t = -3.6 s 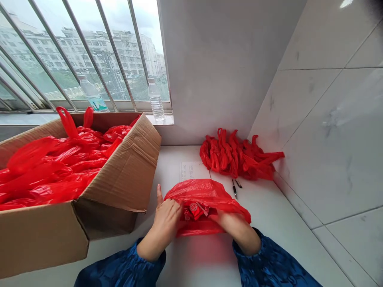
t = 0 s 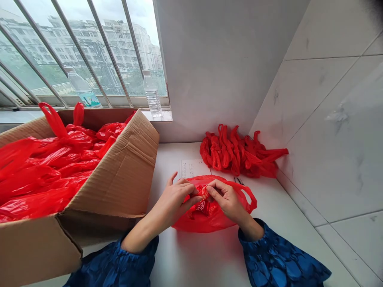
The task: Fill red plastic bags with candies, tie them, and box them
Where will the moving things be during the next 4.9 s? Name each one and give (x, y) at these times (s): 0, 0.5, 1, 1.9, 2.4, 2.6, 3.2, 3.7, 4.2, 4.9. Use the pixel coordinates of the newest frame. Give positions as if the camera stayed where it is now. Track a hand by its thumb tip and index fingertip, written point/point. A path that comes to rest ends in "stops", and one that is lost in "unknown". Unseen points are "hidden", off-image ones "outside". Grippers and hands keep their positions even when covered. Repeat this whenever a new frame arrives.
left hand: (201, 198)/(193, 202) (202, 195)/(195, 201) (200, 190)/(195, 192) (200, 189)/(191, 198) (200, 190)/(195, 201) (199, 189)/(195, 202) (198, 192)/(193, 204) (199, 193)/(194, 203) (197, 188)/(194, 196) (198, 190)/(195, 195)
right hand: (207, 187)/(208, 195) (211, 184)/(211, 193) (204, 192)/(204, 190) (209, 190)/(213, 201) (214, 186)/(210, 200) (214, 186)/(211, 201) (214, 187)/(213, 202) (214, 187)/(214, 203) (210, 200)/(205, 202) (206, 199)/(205, 198)

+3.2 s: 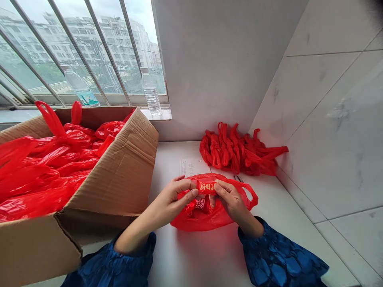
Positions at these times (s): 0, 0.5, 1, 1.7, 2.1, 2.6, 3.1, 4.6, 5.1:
left hand: (198, 190)/(193, 202) (198, 191)/(194, 201) (197, 187)/(194, 194) (198, 189)/(195, 193) (203, 198)/(195, 203) (196, 192)/(189, 199) (197, 193)/(190, 200) (200, 192)/(192, 200) (192, 208)/(189, 213)
right hand: (214, 185)/(213, 200) (214, 185)/(214, 201) (210, 198)/(205, 200) (206, 197)/(205, 197) (206, 191)/(206, 194) (215, 181)/(215, 185) (206, 190)/(206, 190) (208, 187)/(210, 192) (226, 188)/(220, 186)

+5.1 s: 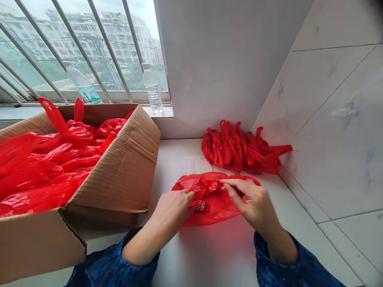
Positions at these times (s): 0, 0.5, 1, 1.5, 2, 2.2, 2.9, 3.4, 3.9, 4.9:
red plastic bag of candies: (211, 199) (207, 202) (208, 202) (212, 202) (221, 213) (229, 204) (211, 213) (210, 209) (207, 198) (198, 182)
left hand: (194, 205)/(191, 211) (193, 218)/(188, 223) (183, 190)/(187, 190) (181, 191)/(183, 192) (220, 171)/(228, 147) (227, 183)/(220, 155) (207, 176)/(209, 171) (187, 165)/(187, 164) (174, 164)/(173, 162) (192, 182)/(197, 169)
right hand: (228, 186)/(222, 184) (247, 183)/(252, 186) (252, 144)/(251, 149) (238, 163)/(233, 149) (210, 179)/(203, 159) (225, 155)/(210, 157) (216, 180)/(213, 179) (234, 195)/(245, 201) (244, 194)/(251, 196) (196, 195)/(195, 165)

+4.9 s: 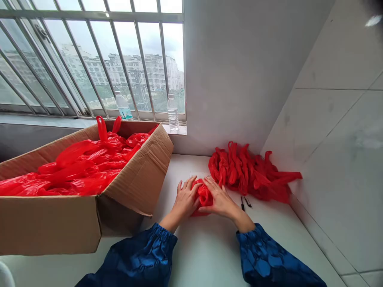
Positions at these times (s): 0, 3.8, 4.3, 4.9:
red plastic bag of candies: hidden (233, 158) (227, 164) (204, 201)
left hand: (197, 197)/(203, 185) (195, 241)/(195, 246) (199, 239)/(201, 245) (190, 203)/(196, 199)
right hand: (199, 210)/(201, 180) (223, 166)/(221, 168) (229, 158)/(232, 157) (217, 193)/(210, 189)

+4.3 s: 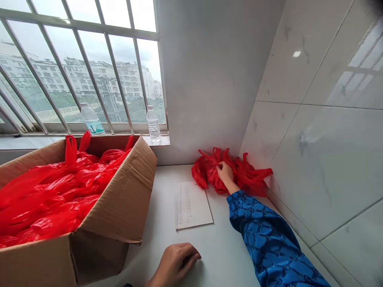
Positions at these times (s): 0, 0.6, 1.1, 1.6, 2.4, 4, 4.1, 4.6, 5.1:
red plastic bag of candies: (214, 171) (199, 213) (204, 217) (198, 211) (197, 215) (211, 219) (211, 218) (213, 219) (212, 223)
left hand: (197, 255)/(199, 262) (185, 218)/(190, 212) (197, 214)/(200, 213) (174, 202)/(176, 202) (193, 213)/(196, 210) (207, 246)/(202, 256) (207, 247)/(201, 255) (209, 242)/(211, 263) (212, 235)/(208, 257)
right hand: (215, 165)/(218, 164) (210, 201)/(202, 199) (206, 212)/(204, 211) (224, 198)/(222, 200) (203, 214)/(203, 212) (237, 195)/(234, 186) (238, 196)/(234, 186) (246, 230)/(245, 221) (222, 219)/(222, 222)

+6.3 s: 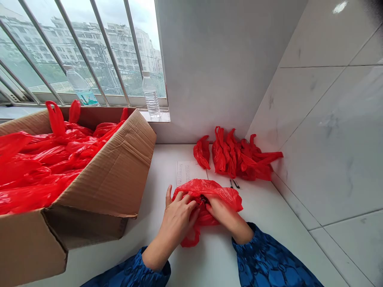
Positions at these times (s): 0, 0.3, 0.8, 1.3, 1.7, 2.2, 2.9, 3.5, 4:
dark red and white wrapped candy: hidden (205, 194) (196, 197) (196, 196) (195, 197) stops
left hand: (197, 207)/(198, 211) (197, 206)/(197, 204) (189, 193)/(189, 204) (188, 192)/(186, 206) stops

